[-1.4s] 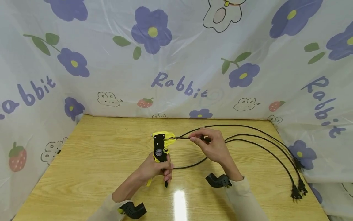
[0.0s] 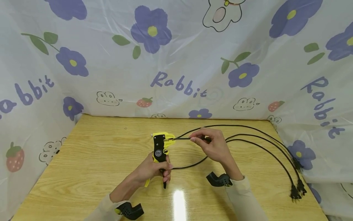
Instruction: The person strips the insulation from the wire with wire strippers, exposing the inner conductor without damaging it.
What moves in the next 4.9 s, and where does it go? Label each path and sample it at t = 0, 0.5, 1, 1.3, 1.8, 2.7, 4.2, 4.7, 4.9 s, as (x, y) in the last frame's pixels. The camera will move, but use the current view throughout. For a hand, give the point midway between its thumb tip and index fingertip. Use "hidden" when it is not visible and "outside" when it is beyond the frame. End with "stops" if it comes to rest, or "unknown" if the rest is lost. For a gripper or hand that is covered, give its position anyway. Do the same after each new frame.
yellow and black wire stripper: (159, 153) (158, 154) (156, 155) (154, 156) (143, 150) (136, 151) (139, 157) stops
left hand: (166, 166) (165, 166) (163, 166) (160, 165) (152, 159) (146, 158) (148, 163) stops
right hand: (186, 138) (185, 138) (184, 139) (185, 138) (182, 144) (171, 160) (163, 148) (167, 146) (169, 144)

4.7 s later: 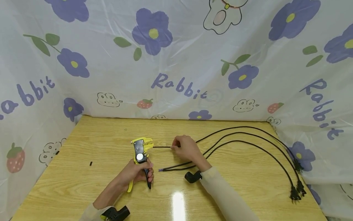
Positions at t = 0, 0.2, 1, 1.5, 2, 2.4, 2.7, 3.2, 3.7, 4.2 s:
yellow and black wire stripper: (141, 157) (140, 157) (146, 155) (148, 152) (152, 151) (154, 150) (156, 150) (159, 150) stops
black power cord with plug: (236, 127) (238, 127) (244, 128) stops
left hand: (148, 164) (148, 164) (153, 162) (155, 161) (159, 159) (162, 159) (164, 160) (165, 162) stops
right hand: (167, 147) (169, 145) (176, 140) (179, 139) (182, 138) stops

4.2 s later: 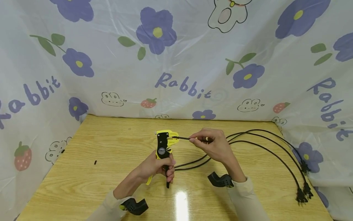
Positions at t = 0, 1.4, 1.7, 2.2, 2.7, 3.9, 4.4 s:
yellow and black wire stripper: (162, 152) (167, 151) (169, 150) (170, 149) (175, 147) stops
left hand: (169, 164) (173, 164) (175, 163) (176, 163) (181, 160) (176, 160) (175, 161)
right hand: (186, 140) (187, 137) (189, 135) (190, 134) (195, 131) (190, 134) (190, 135)

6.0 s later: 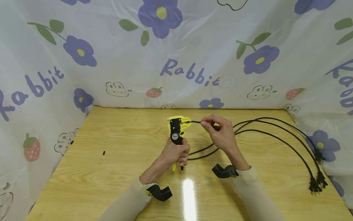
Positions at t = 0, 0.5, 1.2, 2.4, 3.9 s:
yellow and black wire stripper: (175, 138) (174, 138) (173, 139) (169, 139) (164, 144)
left hand: (181, 148) (183, 147) (182, 150) (177, 150) (173, 154)
right hand: (196, 122) (196, 123) (195, 123) (194, 124) (189, 128)

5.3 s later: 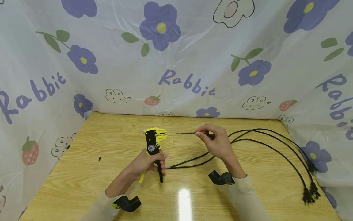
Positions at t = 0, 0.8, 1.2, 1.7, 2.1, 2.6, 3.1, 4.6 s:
yellow and black wire stripper: (152, 149) (147, 149) (147, 150) (146, 150) (143, 148) (139, 149) (136, 151) (129, 155)
black power cord with plug: (257, 129) (254, 129) (253, 129) (252, 129) (248, 129) (244, 129) stops
left hand: (162, 158) (157, 156) (156, 156) (155, 157) (153, 155) (148, 155) (142, 157) (127, 161)
right hand: (190, 133) (184, 136) (183, 138) (181, 139) (176, 143) (173, 151) stops

